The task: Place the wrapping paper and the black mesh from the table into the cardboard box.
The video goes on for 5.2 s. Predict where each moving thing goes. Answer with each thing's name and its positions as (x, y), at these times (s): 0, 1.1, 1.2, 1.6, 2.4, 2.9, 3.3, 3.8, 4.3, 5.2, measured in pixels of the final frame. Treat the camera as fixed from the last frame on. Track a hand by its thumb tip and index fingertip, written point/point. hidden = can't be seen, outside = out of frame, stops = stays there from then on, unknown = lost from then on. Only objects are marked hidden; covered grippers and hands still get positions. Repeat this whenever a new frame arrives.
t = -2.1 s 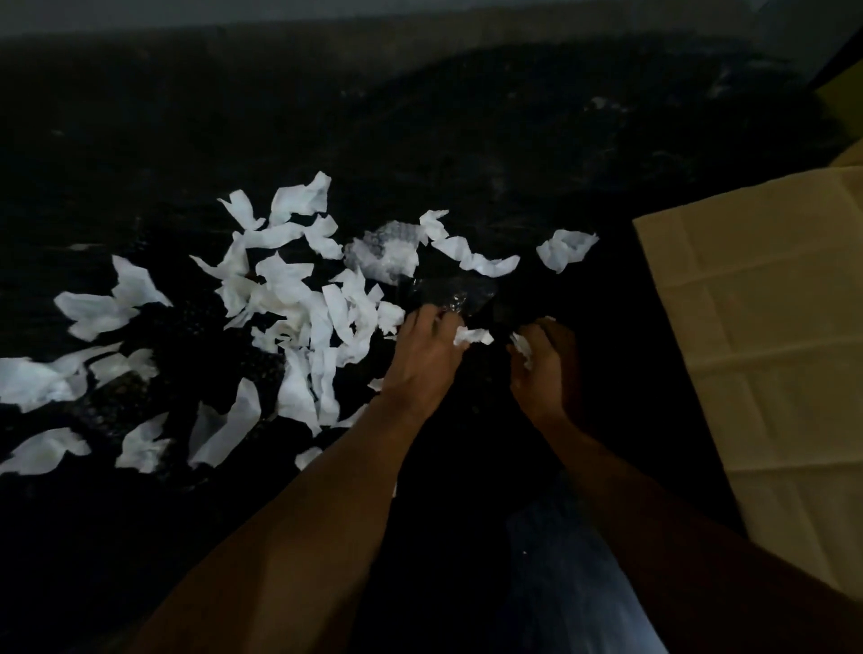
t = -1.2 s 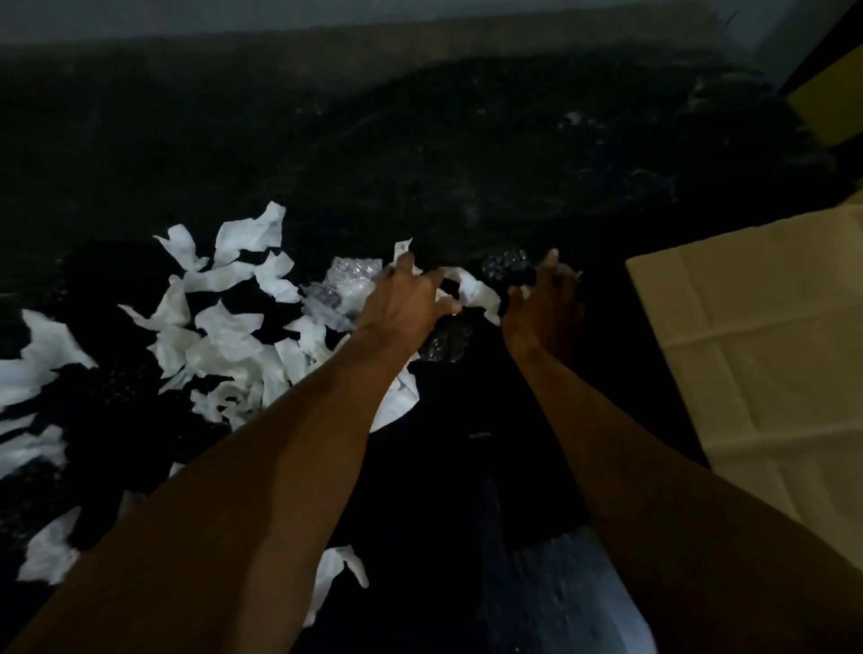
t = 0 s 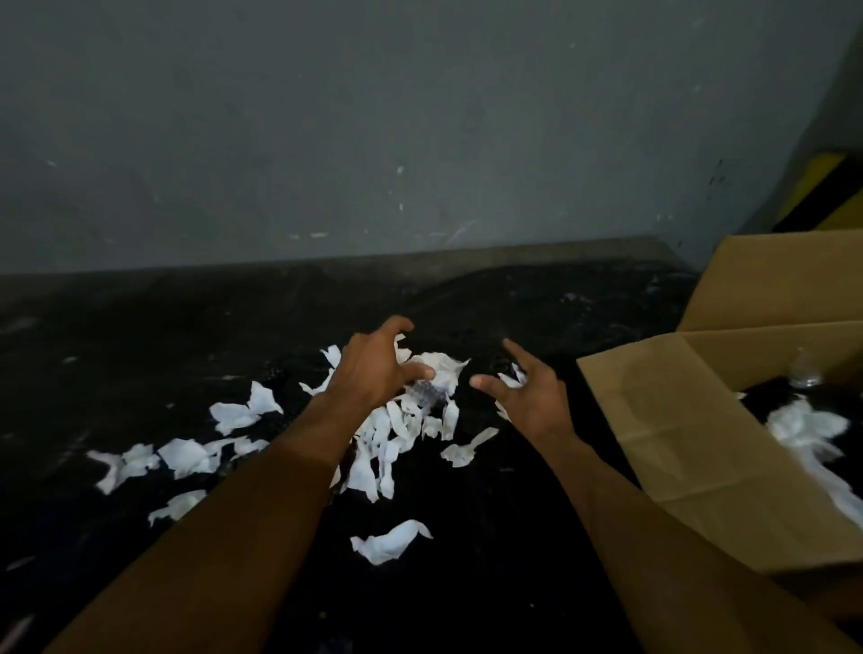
handful of white paper scraps: (429, 364) outside outside (861, 370) (820, 426) hidden hidden hidden hidden hidden
white paper scraps with black mesh: (511, 382) outside outside outside outside outside hidden hidden hidden hidden
crumpled white paper wad: (186, 457) (186, 457) (186, 457) (186, 457) (186, 457) (186, 457) (186, 457) (186, 457) (186, 457) (231, 468)
black mesh bunch: hidden hidden hidden hidden hidden hidden hidden hidden (271, 489) (301, 487)
left hand: (437, 372)/(412, 325) outside outside outside/(817, 345) (837, 351)/(807, 334) (797, 389)/(724, 344) (536, 630)/(457, 547) outside (185, 538)/(179, 489) (229, 480)/(236, 463)
right hand: (469, 381)/(505, 343) outside outside outside outside (845, 382)/(823, 351) (591, 547)/(588, 469) outside/(345, 608) (251, 507)/(269, 471) (291, 501)/(293, 478)

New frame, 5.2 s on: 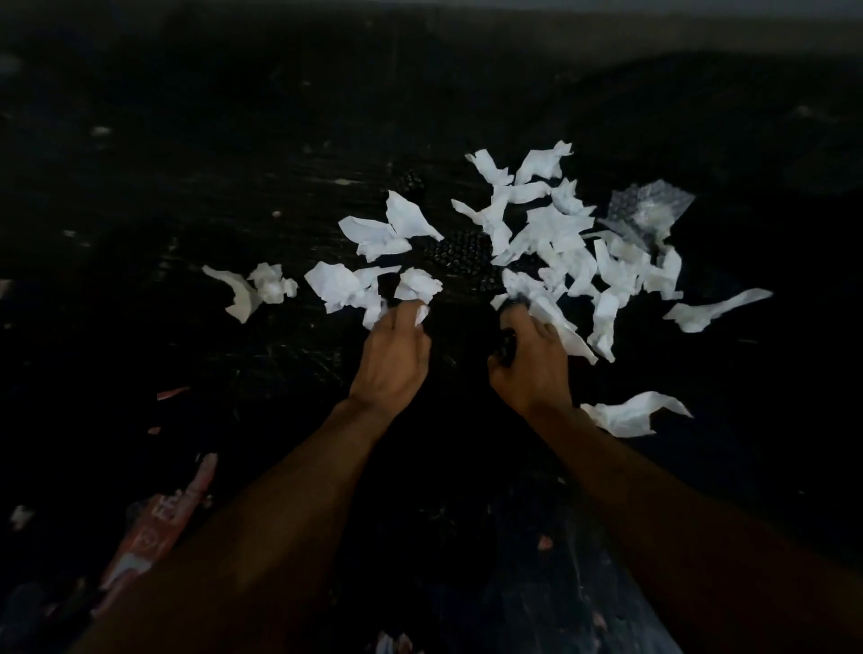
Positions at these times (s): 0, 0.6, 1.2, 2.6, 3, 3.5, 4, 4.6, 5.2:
crumpled white paper wad: (398, 307) (274, 275) (305, 303) outside outside hidden hidden hidden hidden
black mesh bunch: (507, 342) (399, 276) (361, 319) outside outside outside outside hidden hidden
twisted white paper strips: (635, 414) (635, 414) (635, 414) (635, 414) (635, 414) (635, 414) (635, 414) (635, 414) (608, 406)
left hand: (416, 326)/(418, 305) (282, 266)/(242, 246) (310, 315)/(300, 305) outside outside outside outside (488, 576)/(469, 510) (498, 370)/(494, 324)
right hand: (494, 357)/(500, 331) (392, 284)/(394, 269) (343, 323)/(355, 306) outside outside outside outside (631, 513)/(637, 462) (582, 402)/(615, 376)

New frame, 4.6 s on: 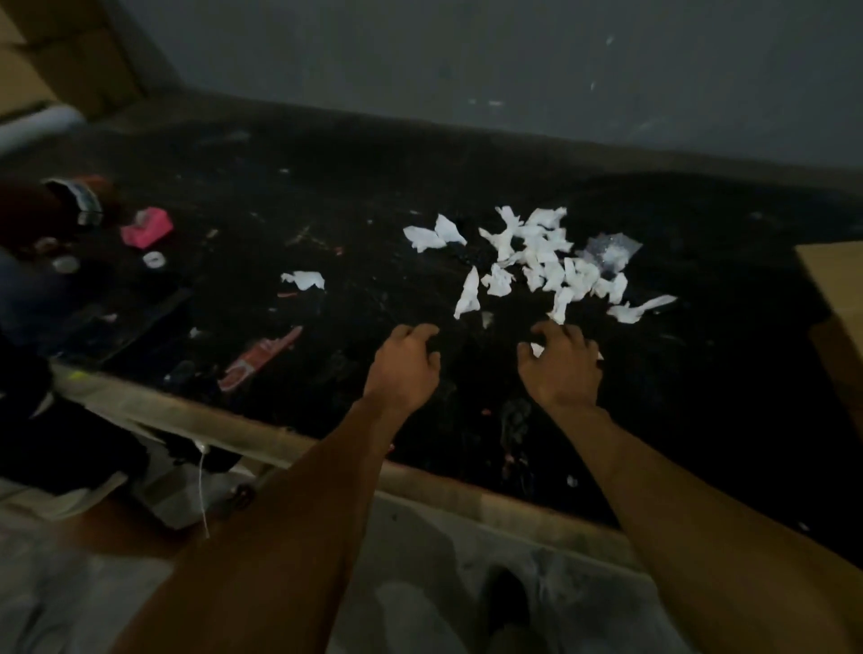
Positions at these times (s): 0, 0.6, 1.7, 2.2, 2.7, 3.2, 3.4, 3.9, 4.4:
bunch of torn white paper: (468, 293) (468, 293) (517, 312) (444, 268) (319, 278) (399, 246) (427, 235) (418, 235) (457, 228)
twisted white paper strips: (539, 351) (551, 348) (560, 330) (509, 279) (388, 256) (443, 244) (463, 226) (466, 226) (472, 262)
left hand: (436, 354)/(435, 326) (480, 310)/(483, 284) (501, 319)/(505, 307) (438, 265)/(441, 266) (311, 268)/(308, 252) (361, 244)/(377, 229) (429, 244)/(433, 224) (419, 238)/(415, 233) (460, 230)/(457, 222)
right hand: (522, 345)/(534, 328) (530, 337)/(557, 330) (550, 322)/(556, 331) (517, 274)/(514, 285) (375, 256)/(383, 263) (441, 244)/(442, 226) (464, 225)/(454, 198) (457, 228)/(460, 223) (459, 257)/(472, 257)

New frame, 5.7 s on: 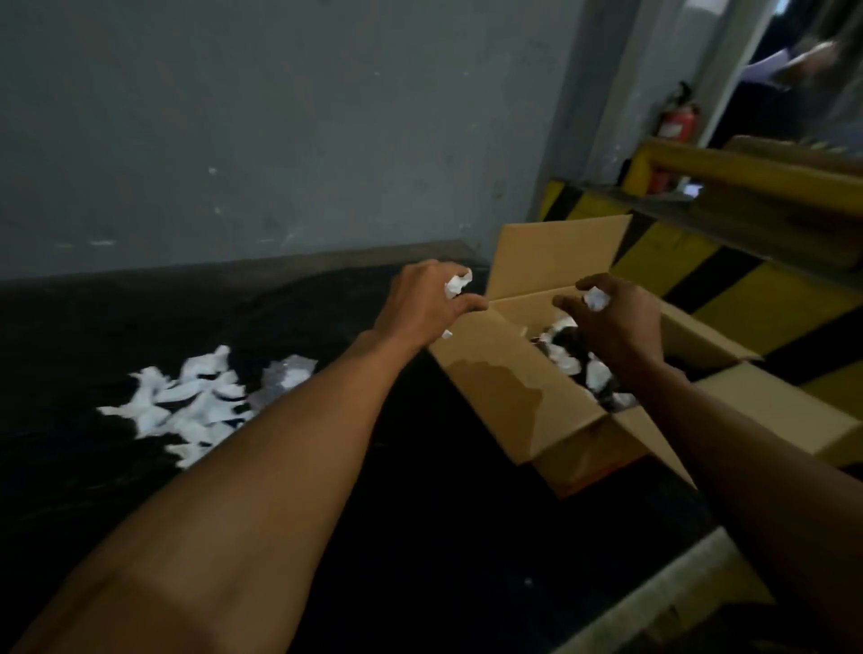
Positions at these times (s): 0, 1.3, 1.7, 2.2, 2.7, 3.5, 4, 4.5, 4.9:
bunch of torn white paper: (457, 285) (570, 340) hidden hidden hidden hidden hidden hidden hidden
crumpled white paper scraps: (202, 442) (202, 442) (202, 442) (202, 442) (232, 458) (209, 472) (386, 265) (606, 284) (583, 272)
clear bubble wrap with white paper: (285, 378) (285, 378) (285, 378) (285, 378) (285, 378) (300, 436) (468, 263) (675, 283) (651, 273)
left hand: (489, 304)/(466, 272) (545, 307)/(540, 291) (313, 379)/(307, 355) (268, 447)/(247, 405) (236, 450)/(224, 448) (218, 466)/(197, 462) (419, 276)/(398, 254) (635, 295)/(611, 281) (607, 280)/(583, 270)
right hand: (554, 293)/(575, 287) (611, 299)/(607, 284) (413, 336)/(411, 313) (292, 431)/(300, 394) (308, 423)/(311, 416) (291, 446)/(294, 424) (459, 260)/(462, 259) (673, 279)/(675, 276) (644, 268)/(647, 269)

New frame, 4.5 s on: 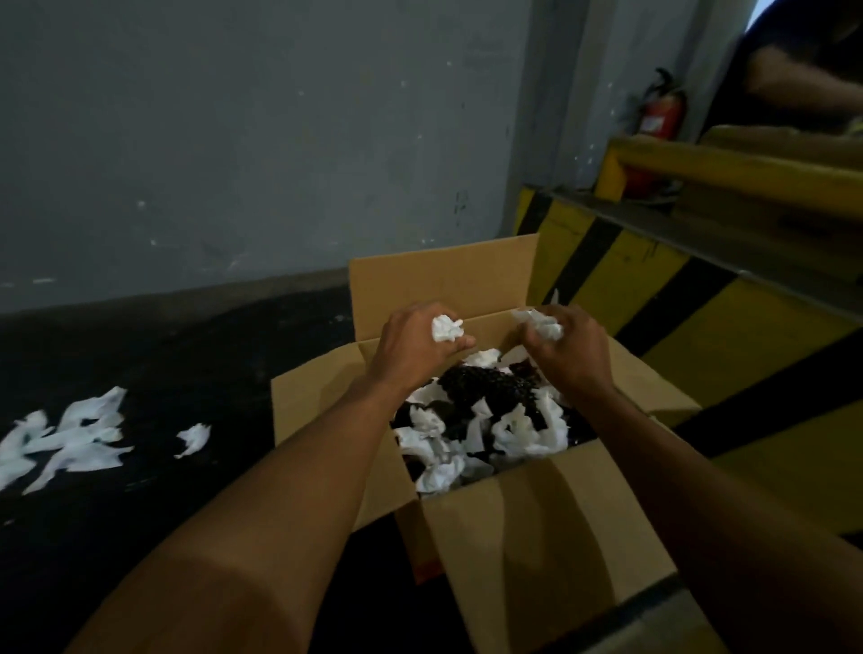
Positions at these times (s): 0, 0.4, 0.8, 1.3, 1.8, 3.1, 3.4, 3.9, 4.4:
crumpled white paper scraps: (446, 328) (435, 311) (436, 334) (465, 358) hidden hidden hidden hidden hidden
clear bubble wrap with white paper: (539, 324) (524, 309) (495, 319) (501, 341) hidden hidden hidden hidden hidden
small white paper wad: (16, 449) (16, 449) (16, 449) (16, 449) (16, 449) (16, 449) (16, 449) (16, 449) outside
small white paper wad: (81, 452) (81, 452) (81, 452) (81, 452) (81, 452) (81, 452) (81, 452) (76, 446) (98, 459)
left hand: (476, 342)/(455, 324) (460, 320)/(439, 308) (459, 340)/(425, 327) (447, 344)/(426, 336) (361, 354)/(340, 339) (17, 481)/(12, 459) (16, 481)/(10, 455) (33, 475)/(21, 441) outside
right hand: (523, 321)/(537, 315) (507, 305)/(522, 304) (481, 308)/(494, 310) (522, 330)/(502, 317) (437, 314)/(434, 298) (100, 447)/(130, 421) (158, 449)/(176, 436) (44, 460)/(78, 434) (80, 459)/(82, 446)

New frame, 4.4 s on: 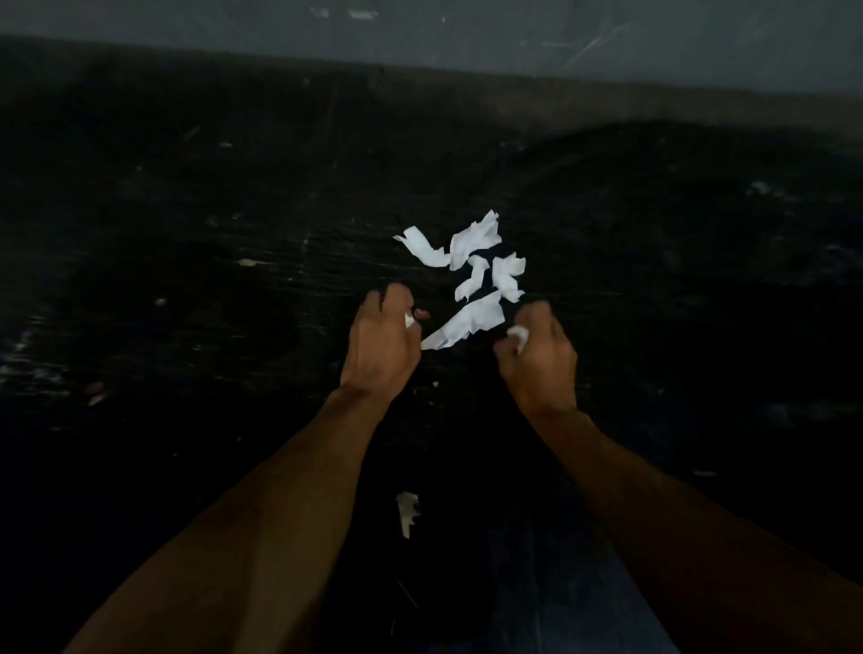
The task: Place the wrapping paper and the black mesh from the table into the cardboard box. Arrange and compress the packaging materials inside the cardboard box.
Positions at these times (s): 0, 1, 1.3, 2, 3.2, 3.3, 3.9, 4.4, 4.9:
small white paper wad: (407, 320) (409, 271) (417, 263) (415, 283) hidden hidden outside outside outside
small white paper wad: (518, 337) (491, 314) (496, 237) (521, 290) hidden hidden outside outside outside
left hand: (408, 319)/(404, 305) (433, 279)/(435, 243) (429, 254)/(414, 257) (432, 293)/(428, 262) unknown
right hand: (508, 334)/(515, 319) (465, 312)/(485, 314) (482, 231)/(485, 184) (486, 284)/(508, 240) unknown

